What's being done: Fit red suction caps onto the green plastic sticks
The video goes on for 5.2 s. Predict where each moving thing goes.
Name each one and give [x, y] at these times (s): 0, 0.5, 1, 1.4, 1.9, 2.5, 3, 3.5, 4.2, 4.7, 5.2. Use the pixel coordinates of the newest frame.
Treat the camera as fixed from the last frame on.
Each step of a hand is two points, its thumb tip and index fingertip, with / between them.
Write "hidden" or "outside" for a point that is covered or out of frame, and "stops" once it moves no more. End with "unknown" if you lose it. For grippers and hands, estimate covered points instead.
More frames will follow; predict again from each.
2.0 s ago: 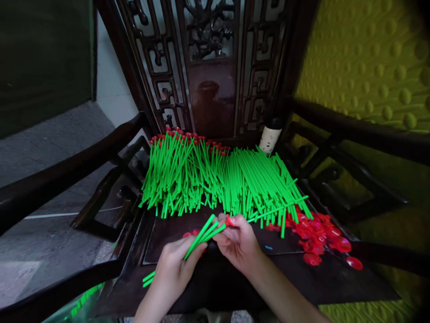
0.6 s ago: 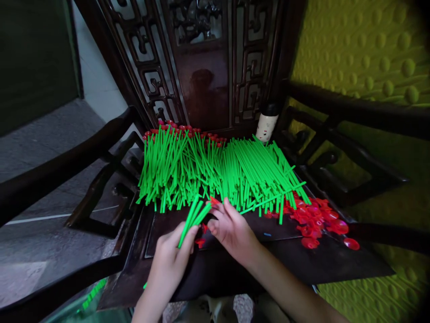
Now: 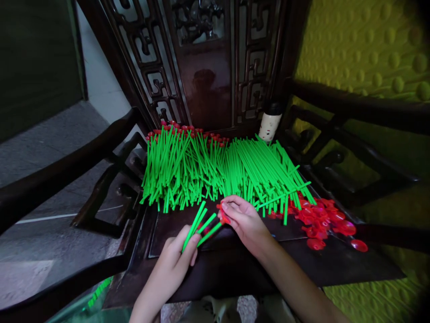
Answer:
small bunch of four green sticks: [191, 237] [192, 245] [194, 249] [193, 250] [199, 248] [201, 245] [203, 247] [202, 244] [171, 235] [185, 248] [194, 252]
red suction cap: [224, 219] [232, 234] [235, 245] [236, 248] [240, 237] [240, 231] [242, 229] [241, 226] [208, 212] [226, 244] [238, 253]
red suction cap: [220, 209] [224, 225] [230, 234] [232, 237] [233, 229] [232, 220] [233, 217] [231, 218] [196, 202] [220, 228] [230, 236]
red suction cap: hidden hidden hidden hidden hidden hidden hidden hidden [206, 234] [212, 223] [221, 215]
left hand: [198, 238]/[196, 253] [203, 245]/[202, 261] [202, 251]/[209, 251] [201, 254]/[205, 244] [208, 251]/[213, 251] [210, 245]/[214, 241] [212, 246]/[215, 253] [210, 243]/[213, 250] [184, 232]/[185, 243] [191, 247]/[195, 244] [201, 251]/[201, 260]
right hand: [221, 205]/[222, 205] [227, 222]/[224, 219] [235, 234]/[232, 230] [234, 234]/[230, 230] [234, 221]/[222, 237] [228, 214]/[224, 229] [226, 213]/[227, 226] [227, 214]/[224, 216] [211, 219]/[209, 219] [213, 216]/[213, 211] [217, 215]/[224, 210]

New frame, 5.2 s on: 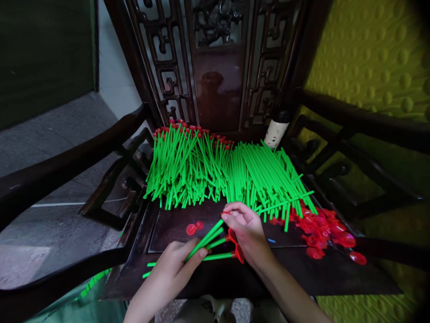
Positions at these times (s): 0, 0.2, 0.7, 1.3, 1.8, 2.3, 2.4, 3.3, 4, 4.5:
small bunch of four green sticks: [196, 250] [195, 250] [197, 256] [198, 254] [200, 254] [205, 256] [205, 256] [208, 255] [172, 248] [180, 244]
red suction cap: [239, 255] [239, 258] [249, 276] [247, 269] [248, 271] [255, 272] [255, 273] [256, 271] [213, 252] [221, 247]
red suction cap: [232, 237] [231, 239] [240, 256] [239, 249] [240, 249] [248, 249] [248, 250] [249, 250] [207, 233] [213, 231]
red suction cap: [226, 215] [232, 219] [231, 236] [232, 232] [235, 233] [239, 230] [240, 230] [242, 228] [196, 217] [202, 215]
left hand: [202, 250]/[202, 258] [203, 251]/[202, 263] [208, 255]/[203, 275] [207, 252]/[202, 271] [209, 252]/[205, 268] [217, 255]/[221, 258] [217, 255]/[220, 259] [218, 253]/[216, 268] [186, 248]/[186, 262] [188, 244]/[190, 259]
right hand: [222, 215]/[228, 211] [229, 219]/[228, 211] [232, 234]/[229, 230] [240, 233]/[235, 229] [237, 229]/[231, 224] [238, 228]/[227, 231] [238, 227]/[226, 230] [240, 227]/[241, 231] [211, 219]/[206, 220] [207, 217]/[209, 212]

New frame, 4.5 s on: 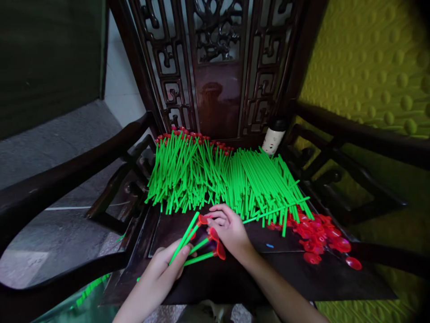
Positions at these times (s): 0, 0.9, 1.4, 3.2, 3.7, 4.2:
small bunch of four green sticks: [181, 249] [204, 265] [210, 266] hidden [231, 254] [246, 254]
red suction cap: [220, 251] [250, 286] [258, 286] hidden [261, 271] [302, 282]
red suction cap: [213, 235] [244, 264] [251, 264] hidden [239, 249] [262, 255]
red suction cap: [203, 220] [233, 241] [239, 242] hidden [216, 240] [229, 262]
red suction cap: hidden [238, 229] [240, 227] [251, 226] [212, 227] [230, 238]
left hand: [189, 248]/[190, 263] [212, 264]/[207, 282] [222, 262]/[221, 280] unknown
right hand: [208, 222]/[209, 217] [235, 225]/[219, 239] [236, 219]/[236, 243] [247, 217]/[234, 214] [236, 276]/[217, 235] [245, 265]/[231, 264]

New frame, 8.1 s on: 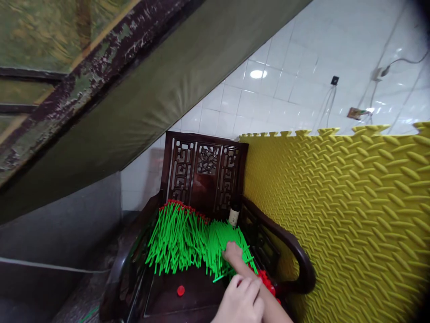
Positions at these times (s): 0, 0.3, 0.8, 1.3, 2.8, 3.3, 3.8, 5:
larger bunch of green sticks: hidden hidden [225, 246] [218, 247] [202, 250] [201, 249] [175, 258] [201, 281]
red suction cap: [181, 291] [181, 291] [181, 291] [181, 291] [181, 291] [181, 291] [181, 291] [238, 262]
left hand: [265, 311]/[269, 307] [255, 304]/[254, 292] [215, 233]/[216, 238] [220, 229]/[221, 236] [215, 244]/[210, 252] [213, 244]/[208, 253] [185, 248]/[182, 259] [212, 280]/[211, 284]
right hand: [224, 247]/[227, 243] [224, 251]/[227, 248] [230, 259]/[230, 270] [237, 257]/[226, 266] unknown

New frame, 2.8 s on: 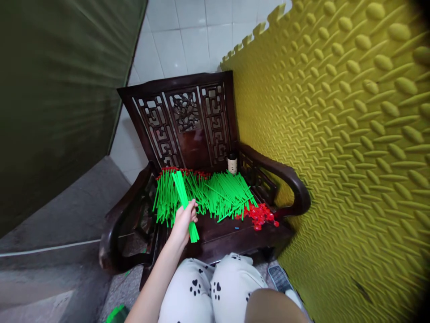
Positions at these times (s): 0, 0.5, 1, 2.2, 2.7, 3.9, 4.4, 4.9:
larger bunch of green sticks: [186, 207] [186, 206] [164, 220] [187, 233] [190, 237] [195, 238] stops
red suction cap: [189, 234] [189, 234] [189, 234] [219, 210] [225, 213] [227, 211] [222, 209] [220, 209]
left hand: [198, 199]/[198, 206] [196, 200]/[196, 207] [170, 210]/[173, 217] [195, 231]/[199, 231] [196, 237]/[199, 243] [197, 239]/[205, 231] [194, 240]/[201, 228] [194, 237]/[201, 227]

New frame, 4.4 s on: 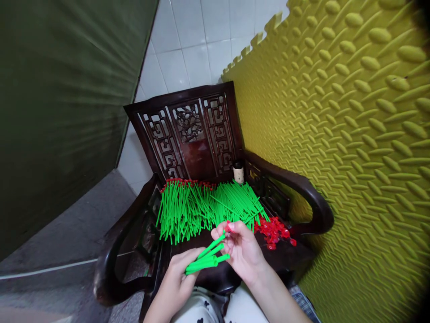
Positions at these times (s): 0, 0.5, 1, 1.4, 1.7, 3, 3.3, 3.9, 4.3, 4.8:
larger bunch of green sticks: [198, 263] [196, 262] [204, 251] [207, 257] [208, 258] [213, 287] [217, 290] [220, 293] [220, 287] [219, 291]
red suction cap: [228, 228] [225, 228] [228, 226] [233, 236] [235, 238] [252, 259] [258, 268] [260, 269] stops
red suction cap: hidden hidden hidden hidden hidden [269, 282] [268, 281] [270, 281] [259, 266] [271, 287]
left hand: [197, 265]/[205, 250] [197, 262]/[206, 249] [205, 259]/[210, 250] [207, 263]/[211, 255] [209, 264]/[213, 257] [207, 282]/[219, 264] [212, 284]/[223, 269] [206, 286]/[227, 272] [207, 280]/[225, 268] [210, 282]/[226, 267]
right hand: [226, 225]/[221, 232] [223, 224]/[225, 229] [267, 233]/[268, 232] [277, 247]/[275, 241] [279, 241]/[270, 234] [267, 277]/[262, 277] [267, 278]/[264, 279] [269, 283]/[256, 285] [259, 261]/[253, 262] [272, 284]/[271, 285]

